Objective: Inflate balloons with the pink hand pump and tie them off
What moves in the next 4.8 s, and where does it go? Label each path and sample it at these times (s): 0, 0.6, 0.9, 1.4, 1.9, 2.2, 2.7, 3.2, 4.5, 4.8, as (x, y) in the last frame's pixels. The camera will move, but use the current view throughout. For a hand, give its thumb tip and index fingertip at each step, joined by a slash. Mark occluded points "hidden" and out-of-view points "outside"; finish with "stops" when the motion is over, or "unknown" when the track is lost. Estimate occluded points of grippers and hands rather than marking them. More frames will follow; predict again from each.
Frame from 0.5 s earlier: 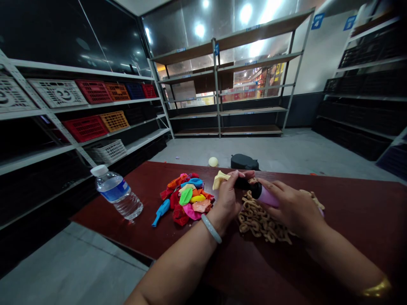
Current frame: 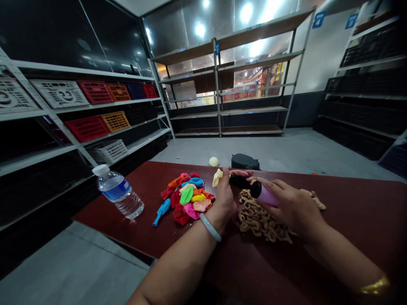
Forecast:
pale yellow balloon: (218, 177) (206, 178) (187, 166) (207, 172) (178, 166) (189, 169) (209, 174) (216, 180) (204, 169) (175, 164)
pink hand pump: (272, 198) (267, 202) (273, 202) (272, 204) (281, 197) (283, 206) (280, 205) (278, 205) (270, 207) (281, 201)
left hand: (227, 167)/(244, 176) (219, 166)/(223, 178) (207, 161)/(212, 172) (234, 171)/(240, 185) (200, 159)/(204, 175) (213, 162)/(217, 178) (236, 173)/(239, 190) (228, 168)/(236, 184) (228, 165)/(230, 187) (196, 156)/(201, 173)
right hand: (263, 198)/(257, 177) (259, 204)/(251, 180) (266, 204)/(256, 180) (257, 205)/(255, 183) (272, 198)/(265, 181) (266, 201)/(268, 186) (259, 203)/(262, 186) (257, 202)/(258, 185) (252, 207)/(257, 196) (263, 200)/(264, 189)

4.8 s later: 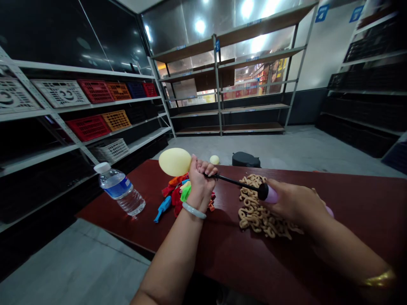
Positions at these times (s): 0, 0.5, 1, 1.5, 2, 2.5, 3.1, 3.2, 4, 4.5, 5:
pale yellow balloon: (175, 162) (203, 167) (181, 161) (191, 166) (204, 166) (179, 164) (200, 151) (201, 146) (200, 155) (191, 154) (194, 155)
pink hand pump: (280, 197) (270, 204) (275, 199) (280, 203) (279, 212) (295, 204) (284, 183) (281, 173) (293, 186) (289, 181) (294, 185)
left hand: (195, 153)/(201, 170) (229, 164)/(230, 183) (208, 156)/(209, 172) (215, 161)/(219, 179) (232, 166)/(236, 186) (203, 156)/(208, 174) (230, 145)/(236, 164) (228, 141)/(236, 158) (229, 149)/(234, 166) (221, 145)/(228, 163) (221, 148)/(228, 165)
right hand: (263, 197)/(263, 186) (253, 204)/(258, 194) (258, 200)/(259, 186) (260, 203)/(264, 190) (254, 202)/(257, 193) (266, 199)/(273, 191) (255, 176)/(260, 172) (253, 170)/(260, 165) (267, 179)/(272, 176) (266, 178)/(270, 170) (268, 180)/(274, 175)

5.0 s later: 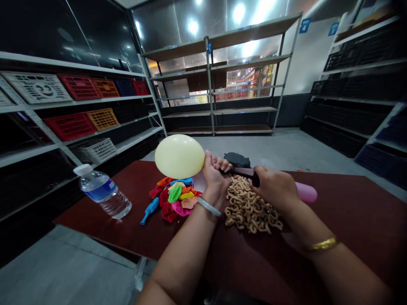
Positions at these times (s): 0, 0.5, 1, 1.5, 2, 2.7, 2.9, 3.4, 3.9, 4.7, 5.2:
pale yellow balloon: (180, 157) (188, 156) (170, 160) (191, 157) (166, 156) (191, 155) (191, 154) (161, 156) (188, 157) (157, 156) (186, 153)
pink hand pump: (273, 184) (266, 186) (280, 180) (270, 188) (275, 181) (267, 189) (267, 188) (277, 180) (269, 188) (277, 181) (270, 187)
left hand: (207, 150)/(214, 166) (218, 151)/(226, 170) (199, 150)/(206, 165) (224, 154)/(230, 172) (196, 149)/(204, 164) (224, 154)/(231, 173) (224, 154)/(230, 172) (194, 148)/(202, 163) (224, 154)/(229, 171) (194, 147)/(202, 162) (226, 154)/(233, 172)
right hand: (251, 180)/(257, 175) (243, 181)/(249, 175) (259, 177)/(263, 170) (247, 183)/(250, 178) (255, 181)/(258, 172) (246, 183)/(249, 179) (244, 184)/(248, 178) (257, 178)/(261, 171) (248, 182)/(252, 177) (256, 179)/(261, 171) (245, 184)/(250, 178)

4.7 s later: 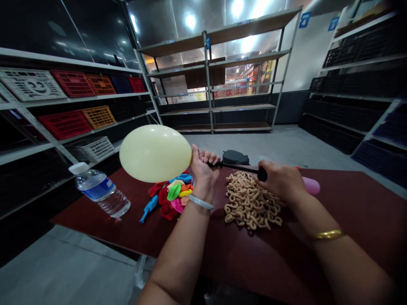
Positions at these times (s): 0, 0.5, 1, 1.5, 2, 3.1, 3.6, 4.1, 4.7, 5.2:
pale yellow balloon: (156, 153) (185, 151) (154, 150) (176, 152) (178, 146) (182, 153) (162, 152) (175, 157) (191, 153) (180, 149)
pink hand pump: (277, 178) (271, 184) (273, 176) (277, 187) (269, 184) (271, 187) (276, 179) (280, 184) (277, 184) (322, 175)
left hand: (194, 144)/(202, 160) (226, 151)/(233, 169) (195, 142)/(205, 160) (212, 147)/(219, 165) (216, 147)/(222, 165) (226, 151)/(232, 168) (196, 147)/(202, 161) (213, 150)/(218, 165) (227, 153)/(233, 168) (209, 150)/(214, 159)
right hand: (256, 176)/(261, 169) (245, 181)/(250, 175) (253, 174)/(257, 165) (247, 181)/(254, 175) (243, 181)/(248, 173) (247, 181)/(250, 176) (254, 179)/(258, 171) (250, 180)/(255, 172) (247, 179)/(244, 170) (287, 164)/(295, 163)

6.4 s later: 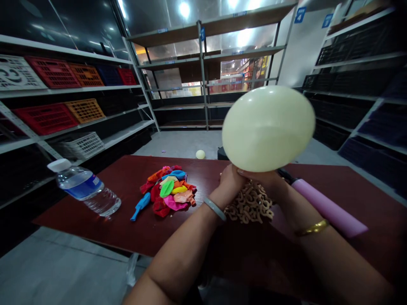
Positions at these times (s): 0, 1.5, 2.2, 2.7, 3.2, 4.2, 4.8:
pale yellow balloon: (268, 129) (216, 137) (245, 139) (244, 134) (244, 128) (244, 137) (241, 135)
left hand: (252, 167)/(247, 164) (231, 150)/(232, 156) (248, 160)/(248, 163) unknown
right hand: (238, 171)/(236, 158) (271, 153)/(268, 155) (248, 165)/(245, 166) (252, 164)/(247, 156) unknown

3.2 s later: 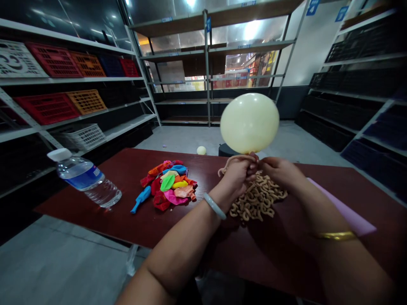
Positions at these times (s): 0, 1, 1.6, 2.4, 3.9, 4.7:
pale yellow balloon: (249, 124) (248, 133) (246, 131) (255, 125) (252, 115) (253, 121)
left hand: (261, 162)/(258, 161) (245, 149)/(245, 158) (251, 156)/(252, 166) (248, 160)/(250, 163) (258, 155)/(255, 166) (256, 155)/(258, 162)

